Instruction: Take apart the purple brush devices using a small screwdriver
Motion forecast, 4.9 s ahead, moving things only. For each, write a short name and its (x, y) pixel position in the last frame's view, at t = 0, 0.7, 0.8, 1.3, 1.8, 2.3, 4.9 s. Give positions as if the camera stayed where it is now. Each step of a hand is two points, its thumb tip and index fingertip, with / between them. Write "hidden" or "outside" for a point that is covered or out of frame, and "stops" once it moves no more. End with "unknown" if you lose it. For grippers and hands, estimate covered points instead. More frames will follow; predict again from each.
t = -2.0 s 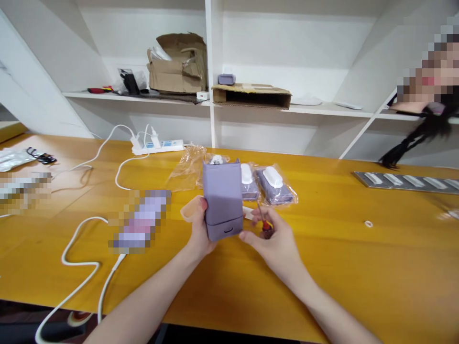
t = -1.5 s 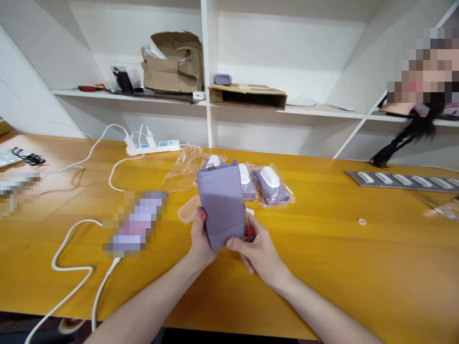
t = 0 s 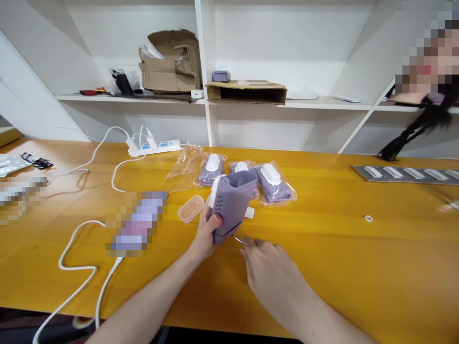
purple brush body with white bristles: (232, 201) (213, 192) (214, 191) (230, 193) (261, 214) (270, 211) (263, 240)
purple end cap with oval hole: (226, 234) (226, 225) (225, 225) (221, 230) (235, 232) (232, 228) (207, 229)
small red-handled screwdriver: (242, 243) (233, 233) (234, 233) (273, 201) (294, 197) (304, 193) (294, 211)
left hand: (217, 210)/(222, 200) (198, 198)/(226, 194) (198, 196)/(225, 194) (231, 206)/(221, 190) (260, 249)/(236, 195) (251, 239)/(229, 192) (260, 272)/(255, 211)
right hand: (254, 252)/(244, 252) (247, 249)/(239, 232) (248, 251)/(239, 234) (274, 202)/(275, 215) (271, 205)/(275, 188) (290, 197)/(282, 186) (293, 215)/(287, 217)

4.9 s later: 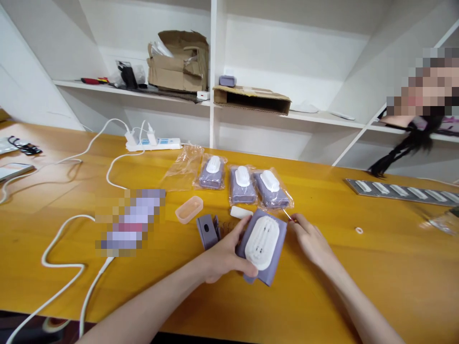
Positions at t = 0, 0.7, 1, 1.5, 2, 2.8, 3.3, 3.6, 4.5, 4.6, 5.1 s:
purple brush body with white bristles: (262, 246) (264, 253) (259, 242) (256, 235) (261, 236) (253, 230) (264, 240) (266, 228) (266, 241) (270, 238) (272, 246)
small red-handled screwdriver: (291, 218) (280, 222) (286, 222) (289, 226) (301, 232) stops
left hand: (259, 277)/(254, 216) (257, 285)/(260, 224) (255, 272)/(255, 215) (260, 261)/(244, 209) (261, 258)/(247, 211) (262, 263)/(241, 202) (259, 271)/(251, 210) (249, 242)/(250, 211) (236, 222)/(238, 217) (240, 226)/(240, 219) (256, 245)/(256, 216)
right hand: (290, 222)/(284, 223) (283, 228)/(277, 218) (292, 228)/(283, 222) (288, 230)/(283, 211) (265, 262)/(274, 207) (259, 255)/(260, 206) (289, 222)/(284, 217) (295, 214)/(290, 212) (269, 229)/(264, 219) (273, 224)/(269, 217) (271, 224)/(271, 228)

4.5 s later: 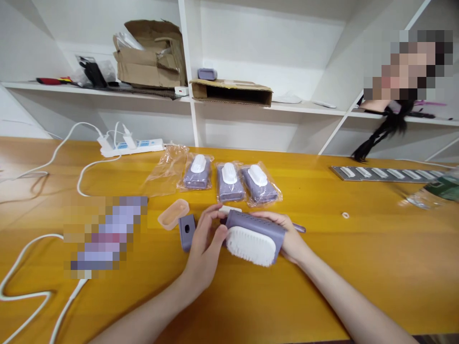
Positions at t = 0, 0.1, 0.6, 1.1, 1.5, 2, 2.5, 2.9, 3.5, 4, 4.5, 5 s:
purple brush body with white bristles: (254, 239) (259, 235) (261, 243) (245, 233) (248, 233) (248, 238) (250, 244) (250, 253) (249, 253) (257, 237) (265, 251) (264, 250)
left hand: (222, 222)/(224, 217) (225, 226)/(226, 219) (243, 244)/(242, 214) (231, 231)/(232, 213) (234, 243)/(235, 213) (238, 237)/(237, 217) (244, 244)/(241, 220) (247, 256)/(244, 226) (242, 246)/(240, 227) (246, 275)/(238, 208) (264, 277)/(248, 222) (241, 262)/(234, 214)
right hand: (257, 226)/(252, 215) (261, 220)/(258, 213) (259, 220)/(259, 224) (267, 222)/(255, 204) (265, 218)/(258, 207) (265, 218)/(259, 213) (269, 219)/(261, 216) (274, 221)/(258, 218) (271, 222)/(257, 222) (267, 215)/(259, 213) unknown

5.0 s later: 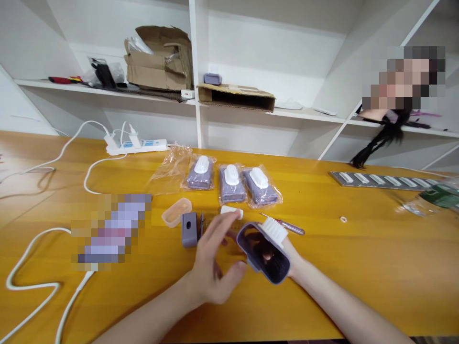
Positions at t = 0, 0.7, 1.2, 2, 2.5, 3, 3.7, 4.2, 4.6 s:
purple brush body with white bristles: (265, 249) (254, 244) (254, 237) (247, 250) (246, 256) (245, 258) (244, 258) (251, 249) (257, 248)
left hand: (244, 258)/(239, 213) (241, 228)/(249, 234) (231, 222)/(242, 221) (227, 216)/(221, 230) (226, 216)/(218, 232) (225, 220)/(221, 238) (226, 224)/(223, 237) (227, 221)/(233, 230) (235, 226)/(240, 232)
right hand: (260, 221)/(250, 228) (283, 217)/(271, 208) (278, 213)/(269, 207) (253, 252)/(243, 222) (252, 254)/(242, 225) (249, 254)/(243, 229) (248, 253)/(240, 231) (255, 238)/(245, 226) (261, 234)/(252, 225)

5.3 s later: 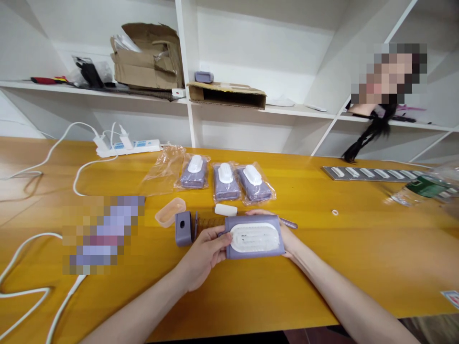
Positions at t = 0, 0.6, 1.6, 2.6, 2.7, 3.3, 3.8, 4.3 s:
purple brush body with white bristles: (254, 237) (263, 230) (241, 246) (244, 232) (245, 233) (244, 232) (252, 235) (265, 231)
left hand: (238, 233)/(244, 229) (224, 226)/(221, 207) (232, 237)/(243, 227) (224, 234)/(231, 211) (223, 235)/(231, 214) (217, 237)/(221, 214) (221, 242)/(220, 249) (227, 251)/(239, 245)
right hand: (257, 219)/(248, 215) (264, 213)/(257, 208) unknown

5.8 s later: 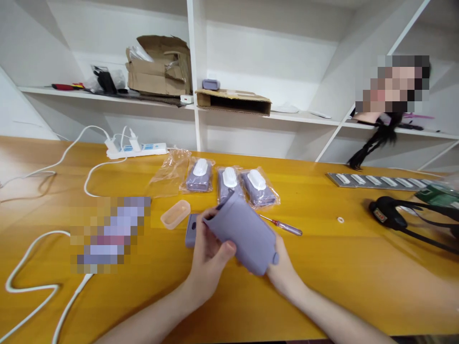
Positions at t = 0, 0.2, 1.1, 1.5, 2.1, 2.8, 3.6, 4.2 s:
purple brush body with white bristles: (242, 234) (259, 231) (248, 248) (262, 260) (257, 249) (252, 248) (245, 246) (248, 253)
left hand: (225, 233)/(216, 213) (220, 221)/(223, 211) (232, 250)/(233, 229) (245, 274)/(253, 223) (235, 249)/(243, 222) (223, 243)/(243, 228) (228, 241)/(235, 234) (229, 251)/(237, 245)
right hand: (249, 247)/(248, 231) (263, 226)/(262, 225) (257, 246)/(263, 239) (258, 244)/(251, 229) (260, 238)/(250, 217) (266, 231)/(255, 213) (263, 230)/(254, 223) (270, 237)/(260, 229)

